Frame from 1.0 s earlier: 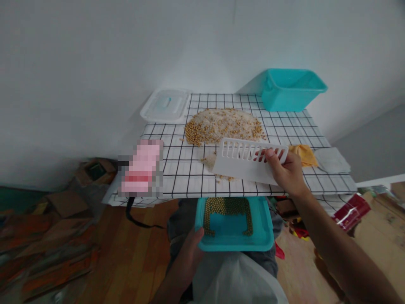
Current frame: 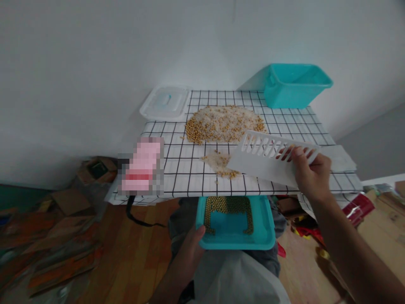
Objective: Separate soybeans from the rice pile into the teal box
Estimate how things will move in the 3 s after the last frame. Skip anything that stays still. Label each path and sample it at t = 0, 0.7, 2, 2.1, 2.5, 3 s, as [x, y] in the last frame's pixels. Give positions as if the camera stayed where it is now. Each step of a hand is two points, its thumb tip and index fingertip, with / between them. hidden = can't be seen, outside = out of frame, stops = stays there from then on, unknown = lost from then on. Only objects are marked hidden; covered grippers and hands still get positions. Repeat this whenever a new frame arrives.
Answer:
white slotted plastic scraper: [271, 158] [250, 164] [262, 173] [295, 149] [270, 163] [265, 166]
right hand: [295, 150]/[282, 157] [268, 155]/[260, 163] [288, 162]/[281, 173] [328, 149]/[306, 159] [293, 155]/[283, 162] [286, 158]/[276, 165]

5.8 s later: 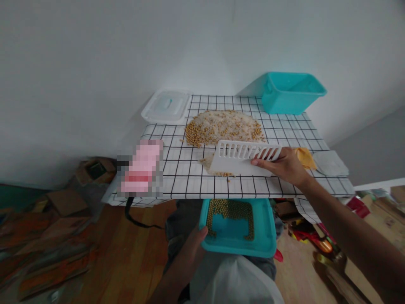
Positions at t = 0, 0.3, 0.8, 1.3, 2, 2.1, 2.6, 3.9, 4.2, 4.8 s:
white slotted plastic scraper: [244, 158] [247, 159] [251, 162] [251, 167] [247, 165] [247, 165] [243, 170] [243, 166] [245, 170] [240, 172]
small batch of soybeans: [223, 175] [224, 177] [225, 178] [227, 183] [227, 184] [227, 185] [228, 186] hidden hidden hidden
left hand: [209, 243]/[208, 228] [208, 236]/[211, 225] [209, 225]/[218, 216] [209, 226]/[217, 215] [208, 230]/[214, 218] [209, 231]/[214, 218] [207, 233]/[212, 220] [204, 227]/[213, 216] [206, 233]/[211, 218] [206, 229]/[213, 217]
right hand: [254, 165]/[253, 161] [257, 165]/[256, 162] [261, 169]/[261, 167] [261, 173]/[260, 169] [257, 173]/[256, 170] [256, 173]/[256, 170] [252, 178]/[250, 173] [252, 172]/[253, 170] [253, 177]/[254, 174] [249, 180]/[248, 175]

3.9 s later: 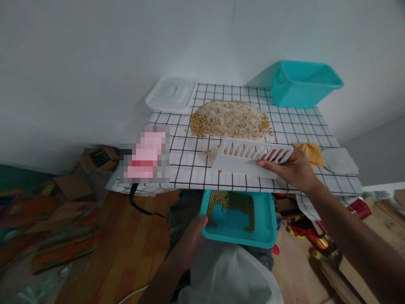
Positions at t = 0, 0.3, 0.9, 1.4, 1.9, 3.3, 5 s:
white slotted plastic scraper: [250, 158] [252, 162] [246, 164] [251, 187] [293, 146] [298, 163] [287, 166]
shallow teal box with soybeans: [238, 217] [239, 217] [238, 217] [238, 218] [236, 217] [254, 219] hidden
left hand: [206, 217]/[215, 207] [208, 222]/[213, 209] [208, 218]/[216, 208] [208, 215]/[216, 215] [206, 215]/[216, 208] [224, 213]/[232, 207] unknown
right hand: [259, 165]/[260, 163] [260, 170]/[260, 167] [255, 173]/[254, 167] [262, 197]/[260, 190] [299, 154]/[301, 152] [305, 171]/[306, 165] [295, 173]/[296, 169]

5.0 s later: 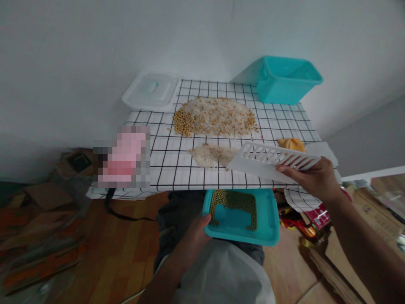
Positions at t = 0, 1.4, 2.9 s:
white slotted plastic scraper: [271, 162] [272, 172] [284, 181]
right hand: [278, 169]/[279, 165] [278, 181]/[278, 177] [292, 187]/[292, 184]

